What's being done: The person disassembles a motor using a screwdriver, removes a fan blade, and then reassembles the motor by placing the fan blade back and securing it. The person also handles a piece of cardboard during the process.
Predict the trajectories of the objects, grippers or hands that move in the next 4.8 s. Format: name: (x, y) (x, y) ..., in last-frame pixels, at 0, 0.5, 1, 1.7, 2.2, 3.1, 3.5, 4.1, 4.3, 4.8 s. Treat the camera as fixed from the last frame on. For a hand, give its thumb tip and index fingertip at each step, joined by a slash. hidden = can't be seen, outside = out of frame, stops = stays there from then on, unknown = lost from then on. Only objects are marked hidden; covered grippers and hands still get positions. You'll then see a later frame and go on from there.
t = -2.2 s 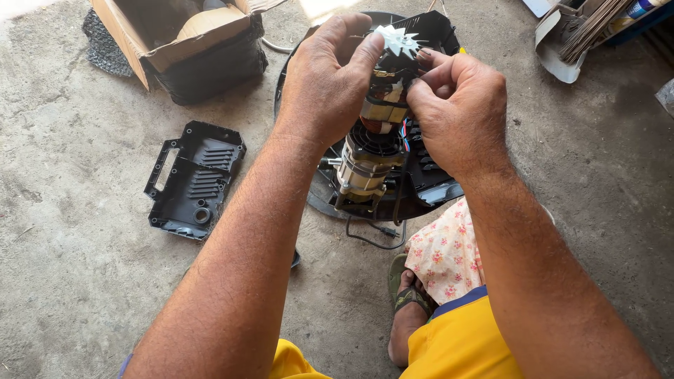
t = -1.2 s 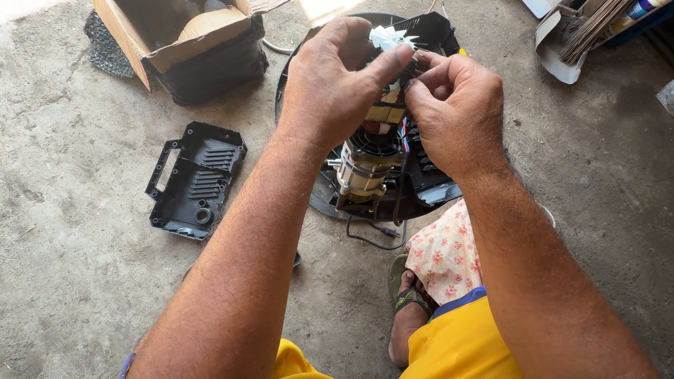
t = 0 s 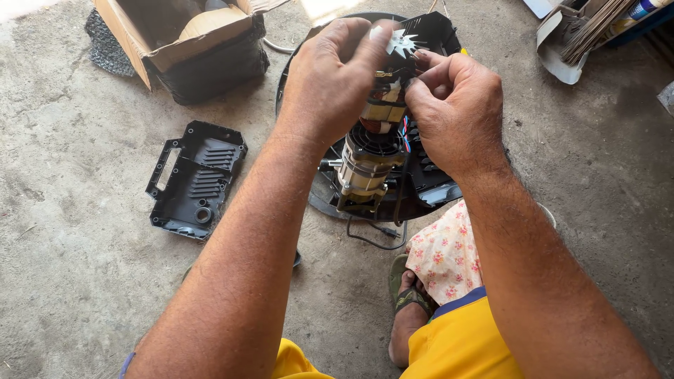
left hand: (388, 30)/(372, 24) (392, 38)/(360, 28) (410, 50)/(359, 22) (395, 45)/(367, 26) (387, 31)/(368, 23) (369, 32)/(370, 40) (373, 30)/(371, 33) (386, 35)/(370, 38) (400, 47)/(363, 23) (385, 31)/(368, 26)

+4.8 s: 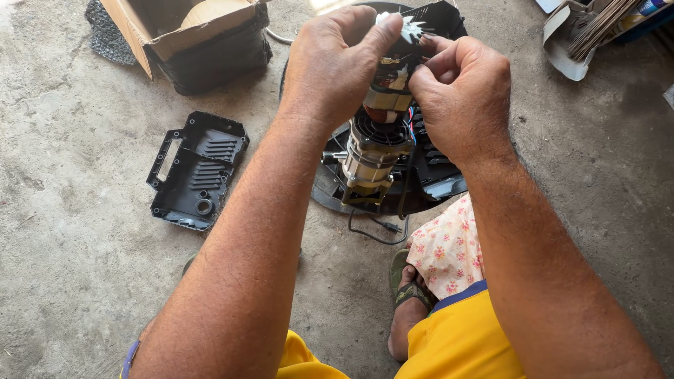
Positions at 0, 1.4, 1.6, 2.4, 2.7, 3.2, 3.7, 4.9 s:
left hand: (394, 17)/(376, 13) (394, 24)/(370, 12) (397, 29)/(376, 21) (393, 24)/(370, 14) (405, 42)/(369, 21) (407, 36)/(378, 13) (391, 39)/(386, 27) (372, 28)/(371, 12)
right hand: (415, 69)/(427, 73) (418, 74)/(427, 79) (419, 74)/(428, 78) (420, 76)/(427, 82) (420, 74)/(427, 81) (419, 73)/(426, 80) (423, 77)/(430, 82) (424, 79)/(429, 84)

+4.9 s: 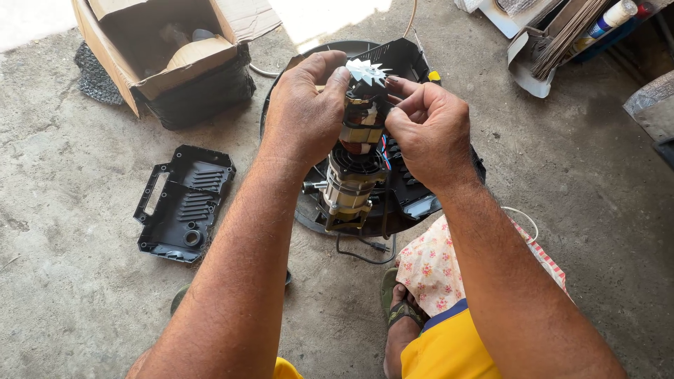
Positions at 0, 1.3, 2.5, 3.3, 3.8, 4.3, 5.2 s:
left hand: (341, 72)/(340, 57) (354, 77)/(343, 59) (356, 69)/(346, 57) (359, 76)/(347, 61) (364, 70)/(349, 66) (355, 77)/(330, 58) (348, 78)/(330, 74)
right hand: (393, 113)/(398, 117) (382, 107)/(383, 102) (385, 105)/(385, 100) (389, 105)/(387, 104) (387, 106)/(387, 107) (382, 109)/(383, 108) (377, 108)/(378, 108)

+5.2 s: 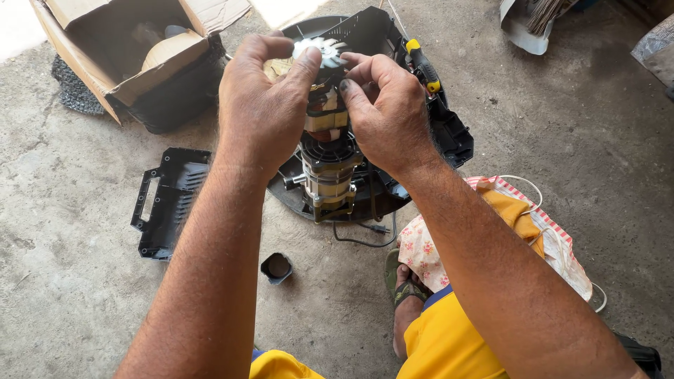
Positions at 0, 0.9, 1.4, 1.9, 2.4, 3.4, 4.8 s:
left hand: (306, 57)/(291, 54) (298, 47)/(290, 55) (304, 32)/(317, 44) (312, 49)/(300, 45) (305, 42)/(291, 49) (306, 39)/(296, 54) (300, 32)/(297, 55)

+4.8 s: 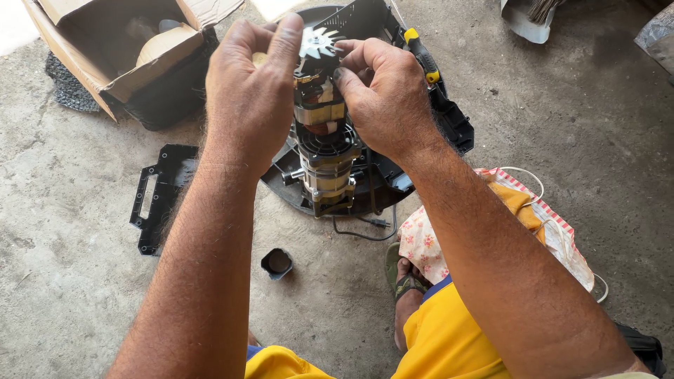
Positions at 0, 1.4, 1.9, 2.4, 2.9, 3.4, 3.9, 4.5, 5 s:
silver metal fan blade: (315, 42) (313, 44) (311, 45) (312, 47) (308, 41) (323, 47) (331, 43) (319, 32) (326, 37)
left hand: (289, 23)/(288, 48) (290, 30)/(270, 29) (298, 34)/(271, 30) (300, 32)/(283, 40) (299, 39)/(271, 49) (309, 47)/(292, 39) (319, 43)/(304, 40) (319, 36)/(293, 42) (315, 29)/(288, 47)
right hand: (339, 74)/(341, 76) (337, 77)/(338, 78) (337, 77)/(338, 79) (337, 79)/(339, 80) (336, 71)/(332, 60) (353, 81)/(350, 53) (361, 96)/(365, 84) (347, 75)/(350, 70) (344, 65)/(342, 50)

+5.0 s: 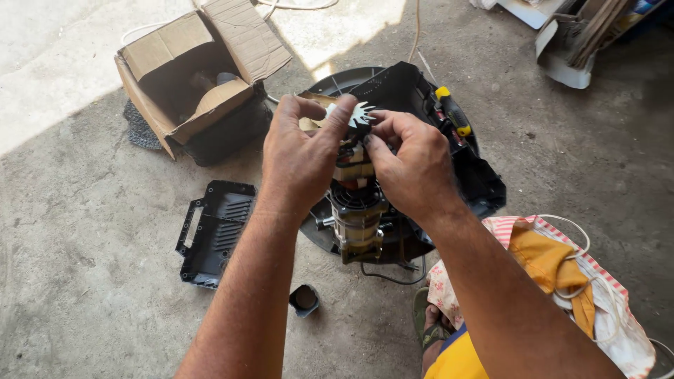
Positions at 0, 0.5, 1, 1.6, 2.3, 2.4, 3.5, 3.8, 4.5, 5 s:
silver metal fan blade: (352, 114) (342, 121) (338, 123) (335, 120) (334, 122) (332, 122) (338, 122) (340, 122) stops
left hand: (343, 112)/(318, 120) (348, 117)/(311, 109) (354, 129)/(310, 119) (335, 128)/(318, 106) (307, 120)/(320, 110) (306, 119)/(320, 110) (311, 113)/(322, 113) (319, 119)/(316, 103) (331, 126)/(317, 107) (330, 122)/(315, 109)
right hand: (368, 138)/(366, 123) (363, 145)/(364, 145) (360, 145)/(362, 142) (359, 147)/(358, 132) (366, 147)/(362, 148) (365, 146)/(361, 147) (367, 147)/(370, 145) (367, 147)/(370, 145) (367, 146)/(369, 142) (365, 145)/(367, 139)

